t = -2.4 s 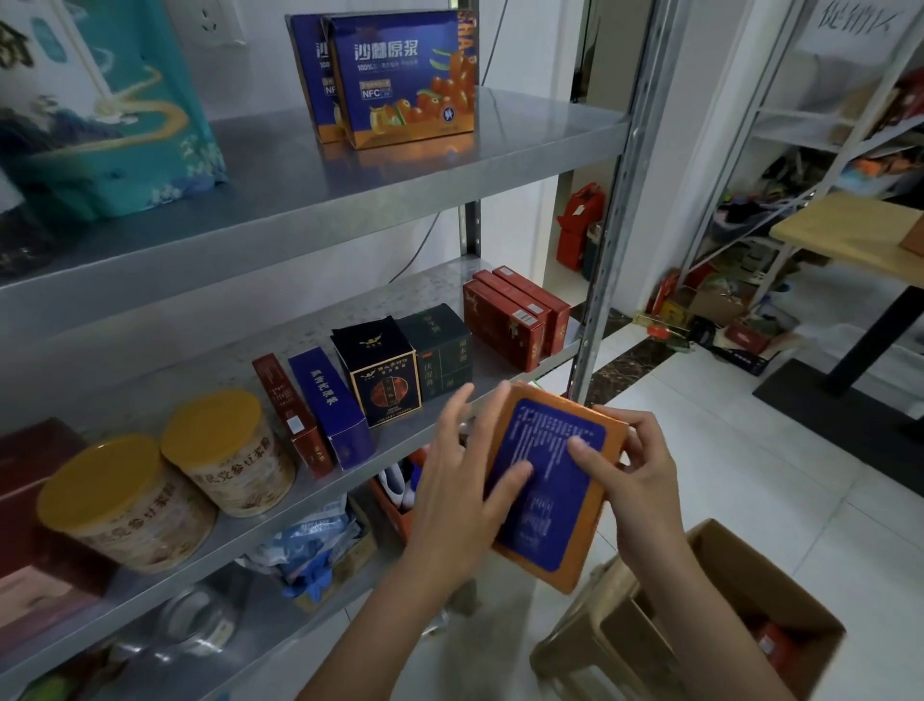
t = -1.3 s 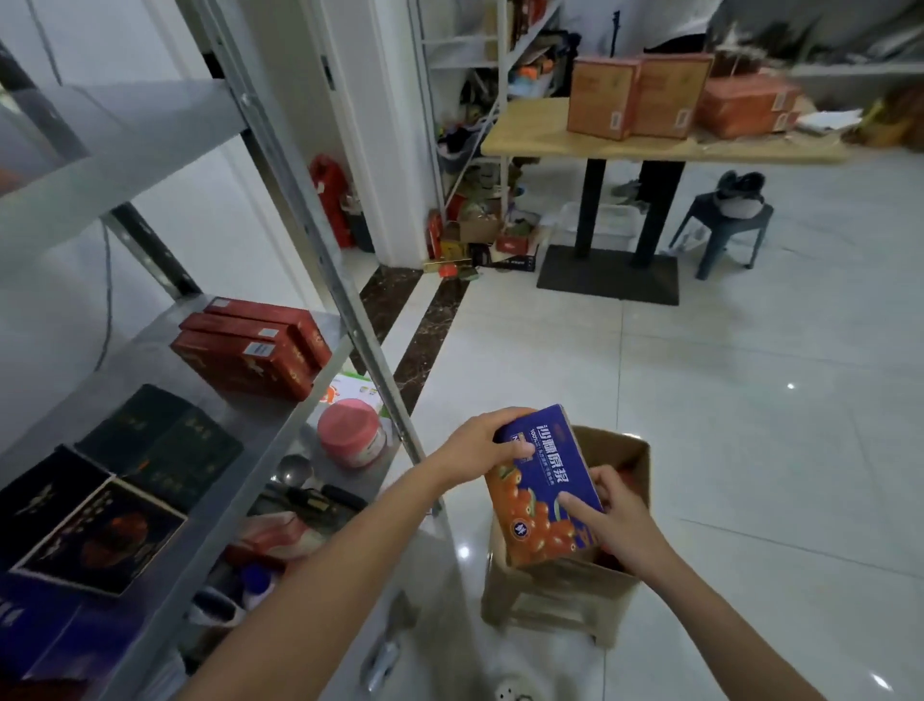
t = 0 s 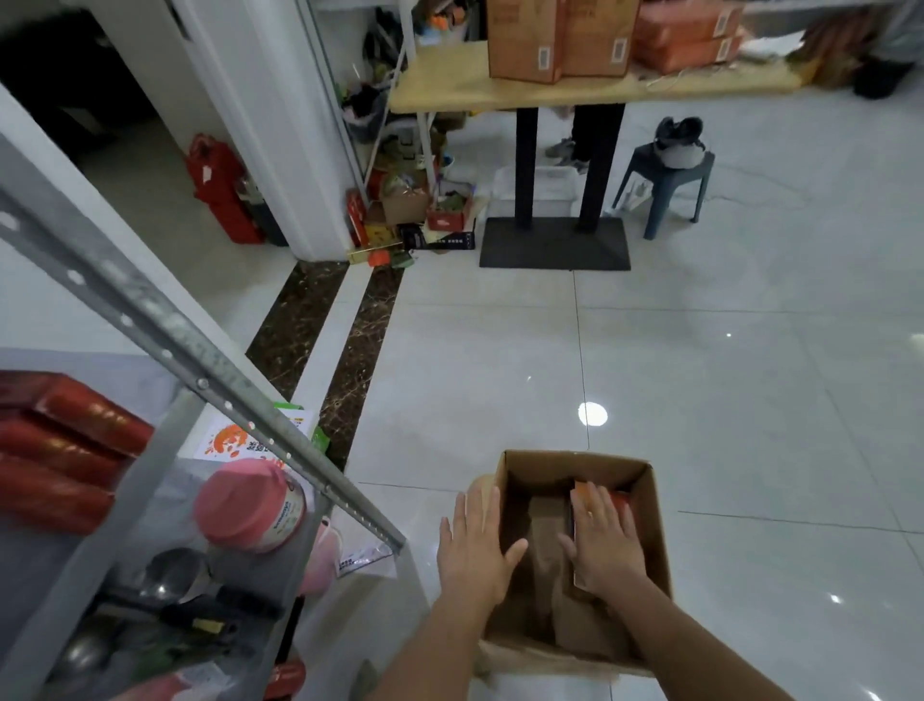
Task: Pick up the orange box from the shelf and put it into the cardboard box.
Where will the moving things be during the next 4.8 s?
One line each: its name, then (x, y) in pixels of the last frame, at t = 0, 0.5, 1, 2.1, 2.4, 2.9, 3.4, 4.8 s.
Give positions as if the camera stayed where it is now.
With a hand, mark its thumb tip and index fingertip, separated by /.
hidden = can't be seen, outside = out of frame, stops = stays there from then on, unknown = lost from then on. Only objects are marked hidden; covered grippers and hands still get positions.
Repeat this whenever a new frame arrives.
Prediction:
left hand: (519, 532)/(487, 479) (112, 348)/outside unknown
right hand: (559, 526)/(577, 484) (229, 319)/(224, 254) unknown

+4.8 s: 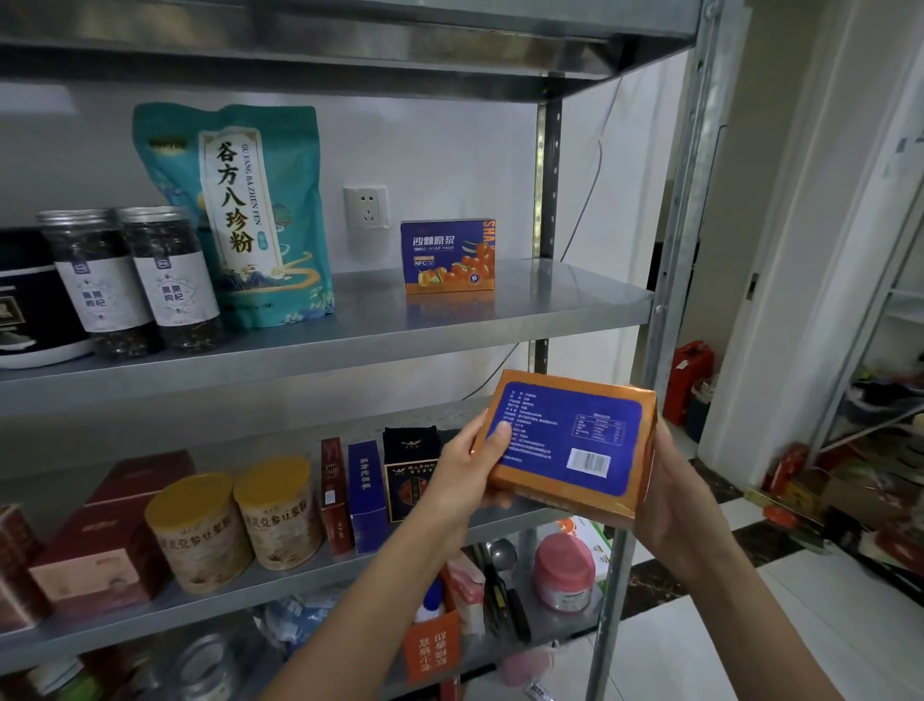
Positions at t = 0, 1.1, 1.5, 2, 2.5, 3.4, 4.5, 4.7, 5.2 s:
orange and blue juice box: (569, 444) (599, 508) (625, 544) (699, 689) outside outside outside outside outside
left hand: (510, 423)/(514, 419) (553, 468)/(564, 492) (589, 523)/(597, 554) (671, 660)/(673, 688) unknown
right hand: (647, 423)/(608, 407) (597, 454)/(599, 440) (647, 502)/(648, 488) (704, 679)/(750, 669) outside outside outside/(754, 665) outside/(801, 698) outside

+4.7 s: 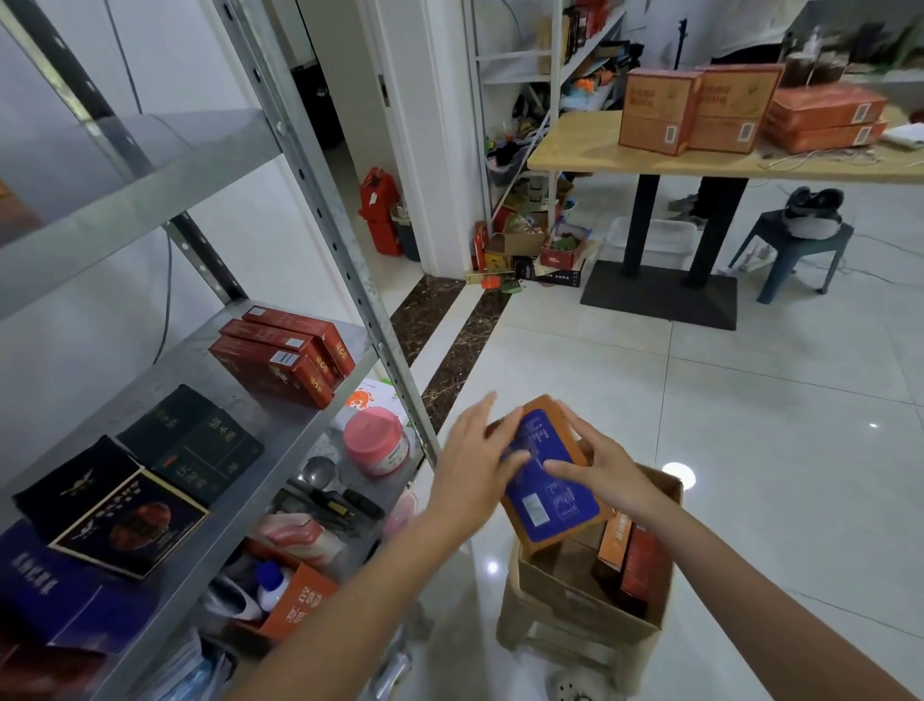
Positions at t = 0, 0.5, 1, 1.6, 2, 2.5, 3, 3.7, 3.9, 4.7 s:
orange and blue juice box: (547, 474) (583, 464) (602, 489) (604, 505) (602, 496) (602, 496) (602, 496) hidden hidden hidden
left hand: (526, 450)/(515, 401) (560, 481)/(564, 445) (577, 453)/(583, 440) (561, 478)/(548, 455) (560, 481)/(550, 448) (518, 523)/(485, 505) (354, 612)/(279, 592) outside outside outside
right hand: (541, 460)/(552, 404) (617, 449)/(611, 473) (598, 487)/(630, 441) (579, 534)/(610, 508) (577, 519)/(597, 506) (574, 497)/(579, 499) (455, 557)/(444, 510) outside outside outside

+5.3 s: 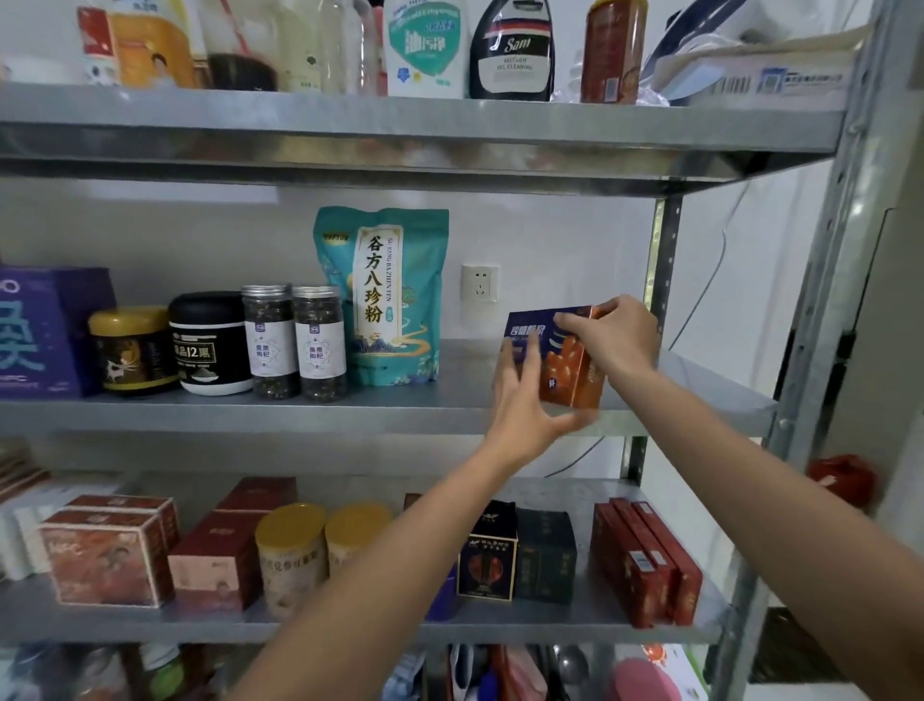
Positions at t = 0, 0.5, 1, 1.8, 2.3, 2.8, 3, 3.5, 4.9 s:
orange and blue juice box: (554, 357) (548, 384) (551, 448) (575, 486) (585, 491) (589, 491) (590, 495) (592, 503) (563, 543)
left hand: (597, 410)/(528, 329) (555, 436)/(516, 364) (546, 472)/(522, 429) (510, 447)/(516, 409) (529, 467)/(528, 426) (555, 482)/(538, 436) (557, 490)/(541, 426) (568, 482)/(554, 406) (533, 425)/(523, 428)
right hand: (556, 308)/(593, 315) (609, 308)/(583, 346) (612, 372)/(583, 418) (644, 399)/(639, 477) (667, 423)/(629, 474) (664, 421)/(625, 469) (666, 431)/(623, 471) (685, 437)/(644, 490) (591, 426)/(590, 430)

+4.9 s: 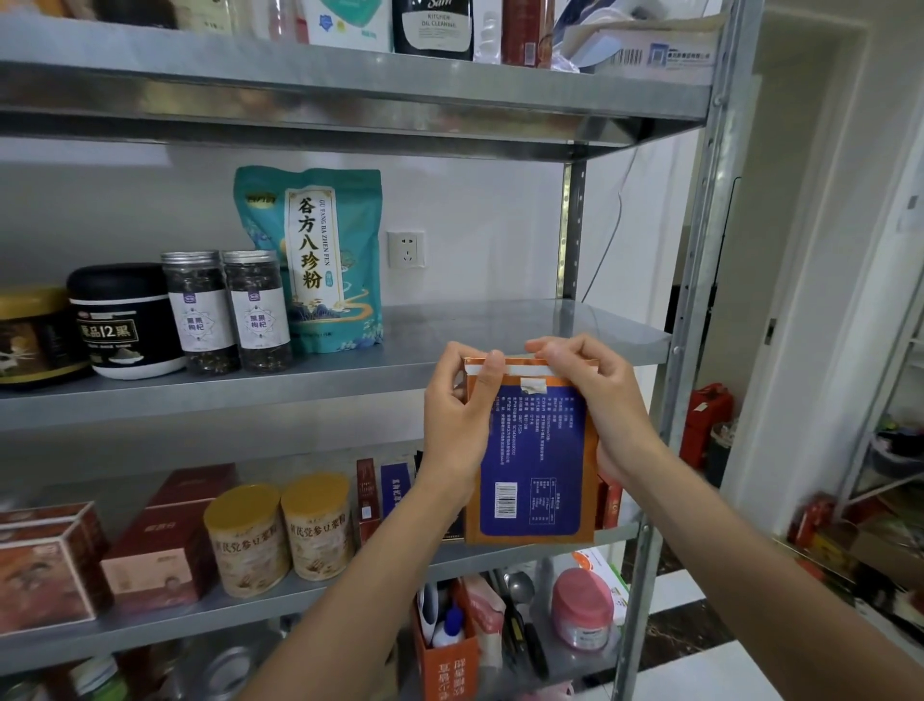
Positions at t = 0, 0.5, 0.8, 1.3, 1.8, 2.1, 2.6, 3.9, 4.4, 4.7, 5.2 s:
orange and blue juice box: (531, 449) (525, 452) (517, 463) (524, 476) (535, 482) (570, 456) (549, 443) outside outside outside outside
left hand: (500, 353)/(489, 360) (507, 358)/(498, 362) (482, 358)/(485, 372) (495, 361)/(505, 375) (500, 369)/(514, 396) (530, 466)/(537, 386) (508, 379)/(512, 405) outside/(712, 684) outside outside outside
right hand: (547, 349)/(543, 356) (556, 330)/(525, 349) (548, 375)/(527, 353) (566, 350)/(530, 362) (545, 387)/(541, 381) (587, 414)/(587, 425) (612, 431)/(575, 485) outside outside outside outside

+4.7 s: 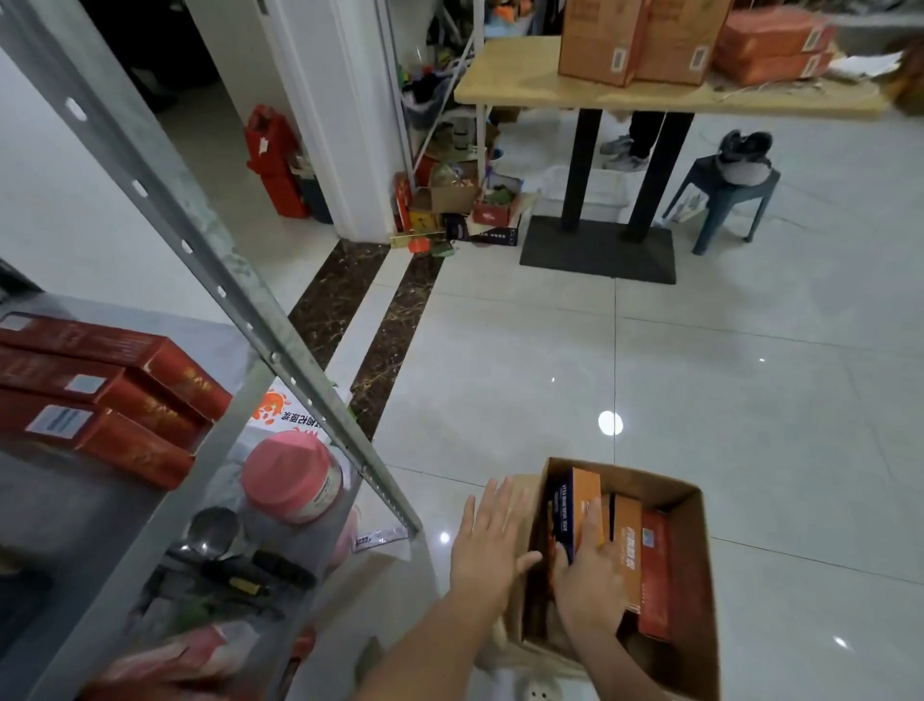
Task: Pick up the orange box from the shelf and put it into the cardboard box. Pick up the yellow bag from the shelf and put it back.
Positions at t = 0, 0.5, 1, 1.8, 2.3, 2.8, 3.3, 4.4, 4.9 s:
left hand: (538, 549)/(522, 483) (530, 540)/(510, 498) (515, 551)/(476, 542) unknown
right hand: (556, 537)/(603, 495) (546, 534)/(585, 505) (561, 542)/(571, 502) unknown

